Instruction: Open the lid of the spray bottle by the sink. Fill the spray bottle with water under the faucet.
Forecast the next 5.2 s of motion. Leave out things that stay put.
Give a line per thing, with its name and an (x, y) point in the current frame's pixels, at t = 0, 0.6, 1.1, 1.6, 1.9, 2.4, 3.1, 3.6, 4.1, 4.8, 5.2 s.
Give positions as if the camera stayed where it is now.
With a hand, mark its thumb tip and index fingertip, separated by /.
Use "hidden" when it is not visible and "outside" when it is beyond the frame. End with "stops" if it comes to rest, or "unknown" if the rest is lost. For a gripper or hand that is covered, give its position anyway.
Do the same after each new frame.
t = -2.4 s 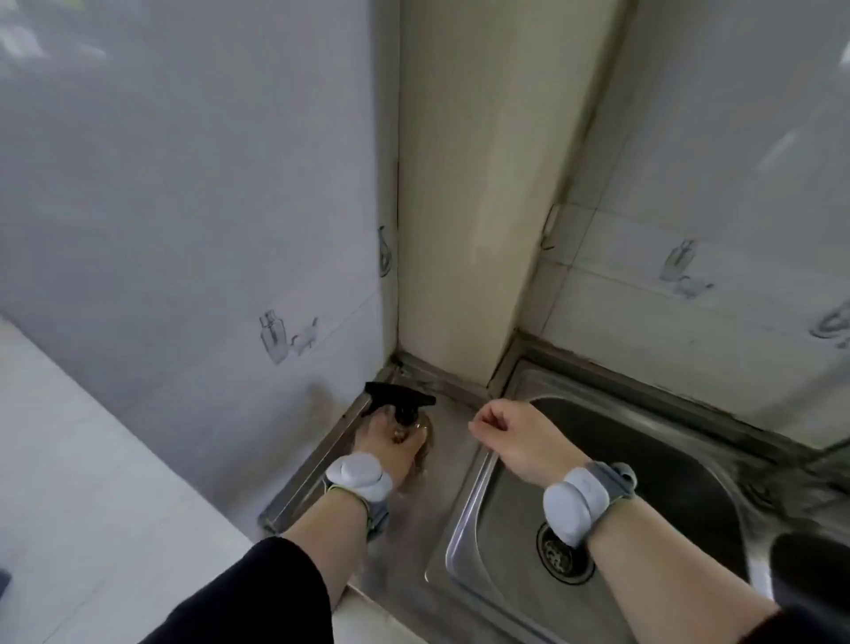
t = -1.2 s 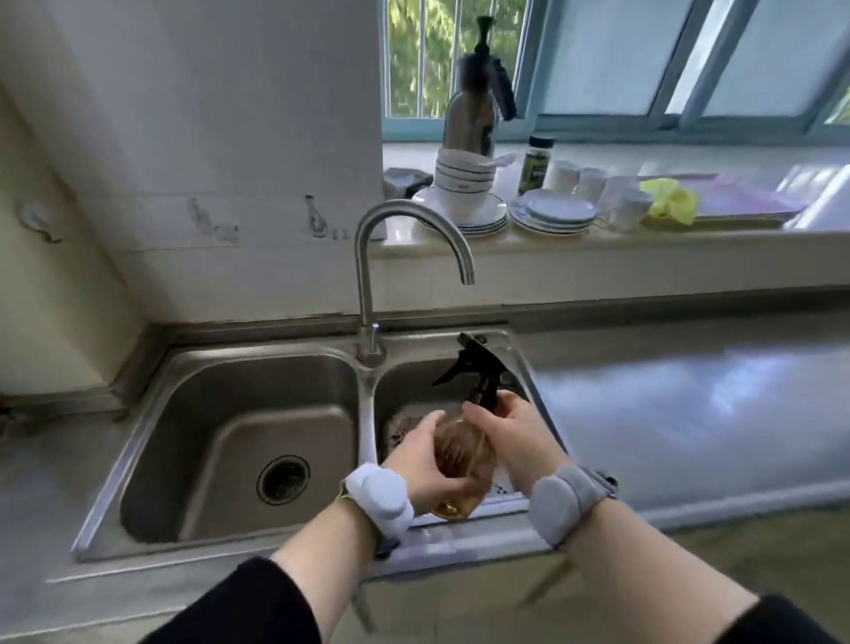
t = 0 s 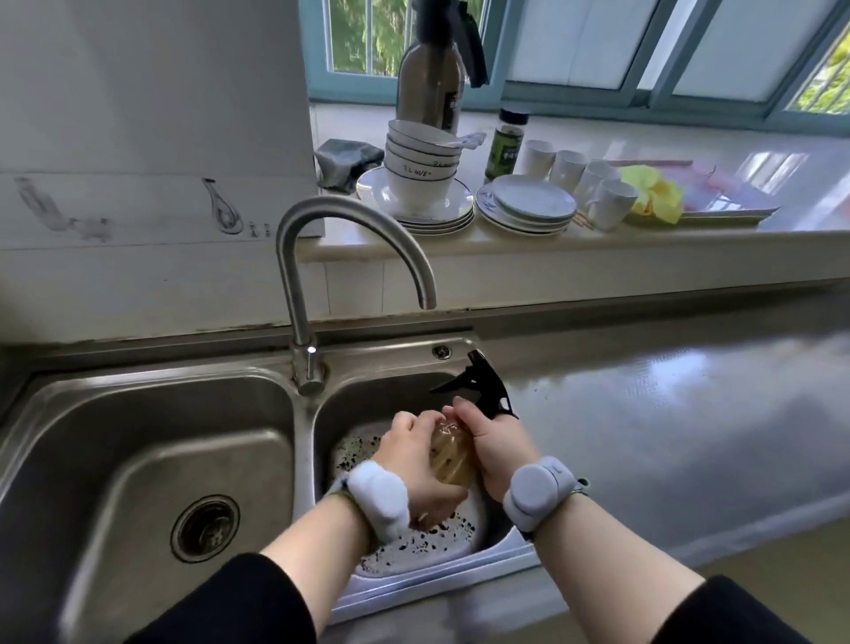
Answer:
amber spray bottle body: (449, 458) (522, 447) (539, 415) (522, 454) (473, 434) (473, 424) (461, 411) (435, 404) (432, 403) (417, 367) (414, 363)
black trigger spray lid with tube: (481, 382) (539, 350) (551, 342) (591, 328) (577, 327) (536, 382) stops
left hand: (467, 485)/(448, 414) (551, 449)/(505, 390) (564, 433)/(515, 390) (544, 446)/(529, 425) (497, 434)/(458, 391) (497, 423)/(451, 393) (340, 372)/(311, 351) (311, 350)/(312, 358) (311, 362)/(311, 364) stops
right hand: (446, 404)/(439, 426) (514, 372)/(504, 395) (528, 365)/(515, 387) (558, 336)/(562, 341) (554, 338)/(565, 353) (545, 397)/(544, 390) (444, 412)/(456, 371) (414, 412)/(424, 366) (412, 410)/(424, 366) (398, 375)/(417, 329) (395, 372)/(415, 324)

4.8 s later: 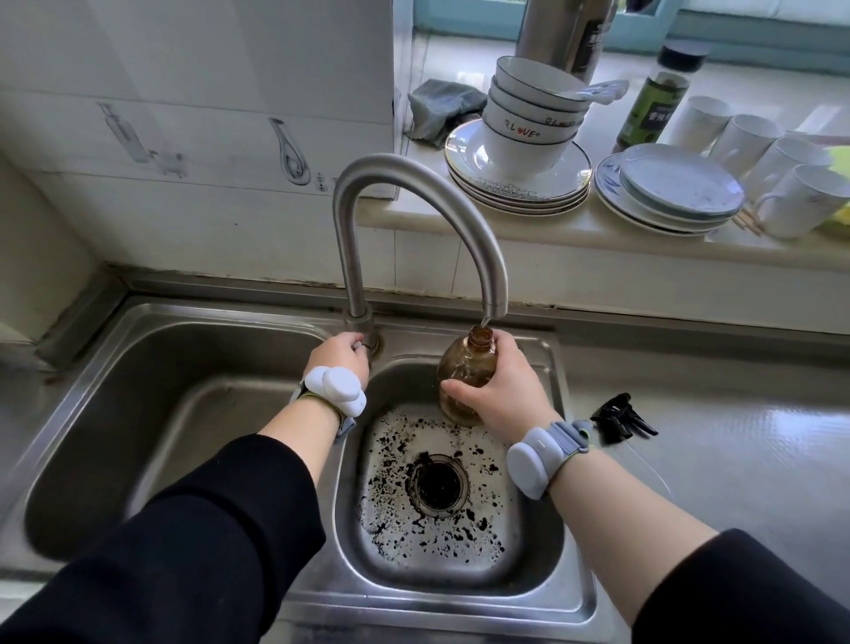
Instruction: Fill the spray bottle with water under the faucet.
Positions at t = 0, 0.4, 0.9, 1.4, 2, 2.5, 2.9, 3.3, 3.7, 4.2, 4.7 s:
left hand: (356, 340)/(357, 330) (360, 337)/(360, 332) (360, 338)/(363, 341) stops

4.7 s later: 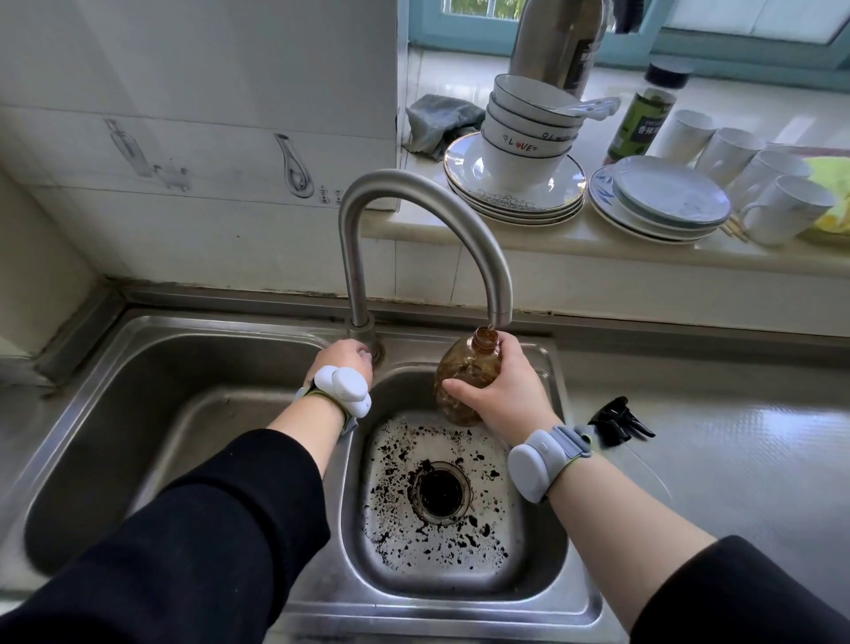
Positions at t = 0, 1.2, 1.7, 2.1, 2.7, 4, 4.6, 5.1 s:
amber spray bottle body: (466, 376) (467, 376) (468, 376) (467, 375) (470, 378) (479, 360) (480, 366) (482, 373)
left hand: (358, 350)/(366, 356) (361, 349)/(366, 357) (357, 351)/(366, 359) (362, 349)/(364, 350) (364, 351)/(360, 333) (499, 403)/(474, 341) (487, 400)/(458, 331) (393, 384)/(395, 361)
right hand: (443, 380)/(482, 329) (443, 381)/(482, 331) (444, 380)/(482, 331) (442, 379)/(481, 328) (446, 382)/(485, 331) (451, 368)/(496, 320) (459, 372)/(500, 324) (461, 369)/(500, 322)

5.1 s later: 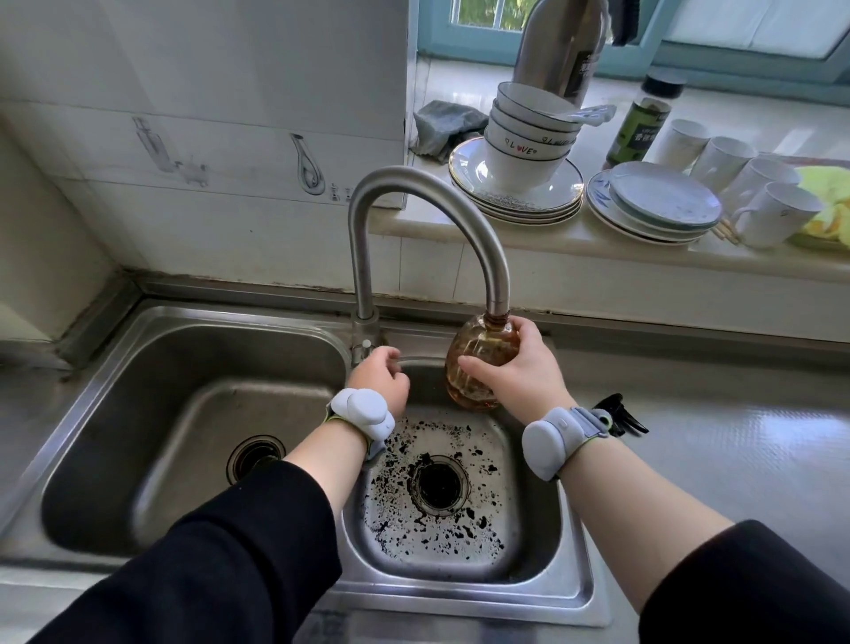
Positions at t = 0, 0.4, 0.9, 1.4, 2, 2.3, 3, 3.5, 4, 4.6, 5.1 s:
amber spray bottle body: (481, 361) (478, 361) (476, 365) (471, 370) (466, 370) (464, 371) (463, 369) (464, 369) (464, 371) stops
left hand: (396, 373)/(398, 351) (381, 372)/(381, 354) (376, 364)/(361, 337) (375, 360)/(361, 333) (372, 357)/(363, 333) (368, 353)/(364, 337) (370, 340)/(370, 338) stops
right hand: (460, 357)/(499, 314) (458, 357)/(496, 314) (456, 367)/(493, 324) (450, 374)/(488, 332) (445, 374)/(482, 332) (444, 373)/(482, 333) (443, 371)/(482, 332) (444, 370)/(482, 332) (444, 374)/(482, 334) stops

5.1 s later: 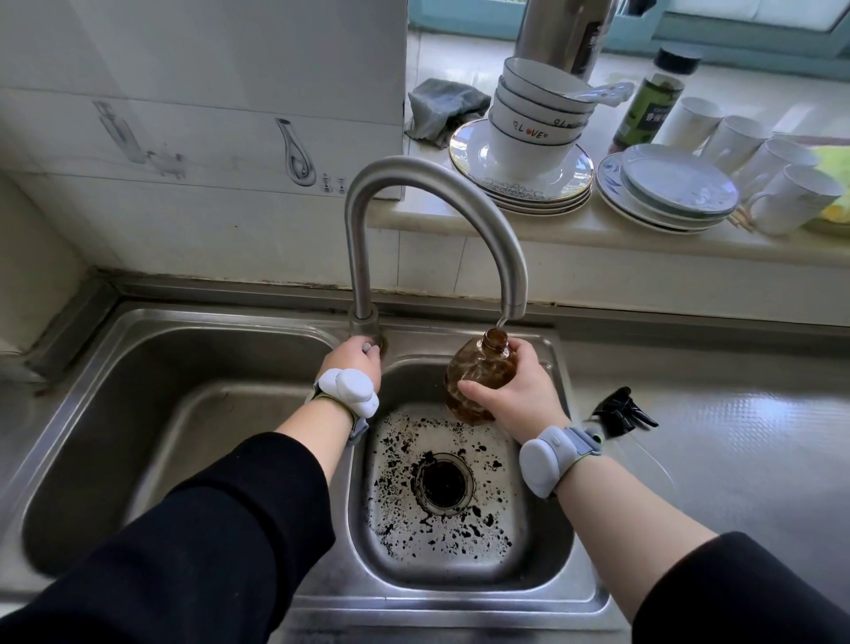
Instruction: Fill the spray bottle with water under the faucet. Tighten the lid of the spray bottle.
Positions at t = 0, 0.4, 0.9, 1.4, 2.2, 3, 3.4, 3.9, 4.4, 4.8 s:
amber spray bottle body: (479, 378) (499, 403) (520, 425) (570, 449) (556, 453) (576, 479) (584, 468) (594, 481) (606, 453) (610, 449)
black trigger spray lid with tube: (620, 412) (620, 412) (620, 412) (620, 412) (633, 373) (698, 271) (644, 332) (651, 366) (662, 348) (678, 346)
left hand: (370, 343)/(368, 343) (367, 341)/(367, 342) (400, 395)/(396, 384) (606, 494)/(560, 426) (592, 490)/(533, 425) (607, 519)/(554, 436) (631, 500)/(564, 417) (635, 516)/(590, 418) (653, 490)/(597, 392) (650, 469)/(585, 388)
right hand: (458, 382)/(494, 337) (479, 409)/(513, 364) (501, 436)/(529, 385) (564, 448)/(564, 416) (629, 390)/(635, 406) (682, 313)/(687, 283) (629, 370)/(624, 348) (644, 409)/(623, 382) (624, 383)/(613, 378) (623, 355)/(621, 365)

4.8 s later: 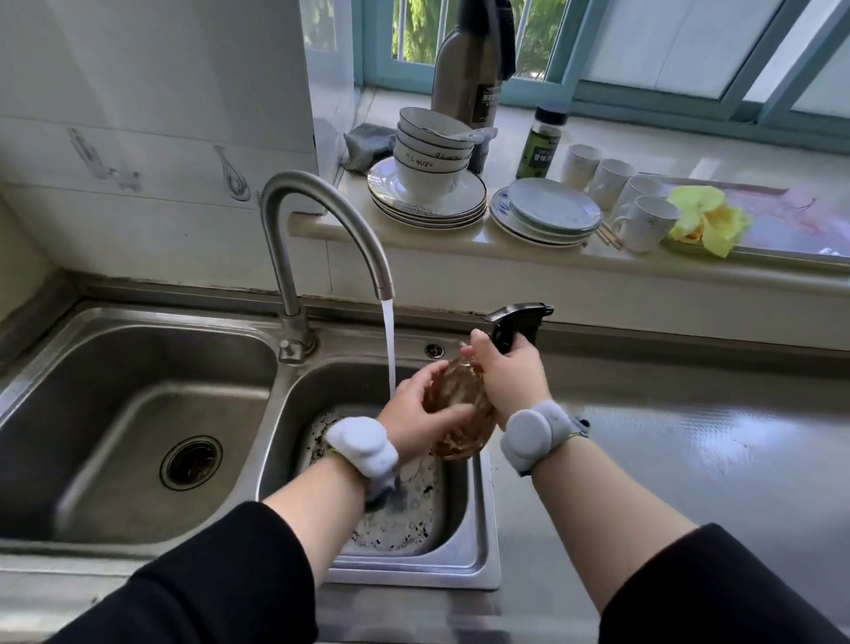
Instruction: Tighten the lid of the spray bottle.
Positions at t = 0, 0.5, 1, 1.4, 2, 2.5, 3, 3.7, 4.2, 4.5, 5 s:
amber spray bottle body: (460, 408) (462, 406) (454, 405) (439, 406) (439, 403) (443, 408) (422, 415) (405, 409) (404, 415) (414, 430) (425, 484)
black trigger spray lid with tube: (515, 324) (493, 316) (483, 316) (468, 313) (484, 311) (471, 316) (440, 322) (422, 323) (430, 339) (445, 352) (474, 386)
curved steel faucet spout: (319, 191) (319, 191) (319, 191) (319, 191) (319, 191) (305, 203) (277, 216) (305, 207) stops
steel faucet handle: (291, 349) (291, 349) (291, 349) (291, 349) (291, 349) hidden hidden (278, 344) (282, 324) (274, 325) (268, 355)
left hand: (479, 416)/(450, 362) (491, 422)/(447, 371) (478, 423)/(449, 363) (462, 421)/(447, 366) (460, 388)/(434, 352) (371, 262)/(374, 278) (327, 273)/(329, 311) (277, 341)/(280, 368) (290, 311)/(295, 335) (296, 335)/(301, 350) (431, 502)/(450, 431)
right hand: (472, 330)/(472, 340) (461, 328)/(462, 340) (449, 329)/(448, 340) (437, 330)/(428, 344) (442, 338)/(437, 350) (437, 343)/(435, 354) (411, 353)/(409, 363) (394, 352)/(395, 363) (398, 363)/(402, 376) (409, 373)/(413, 386) (423, 412)/(420, 427)

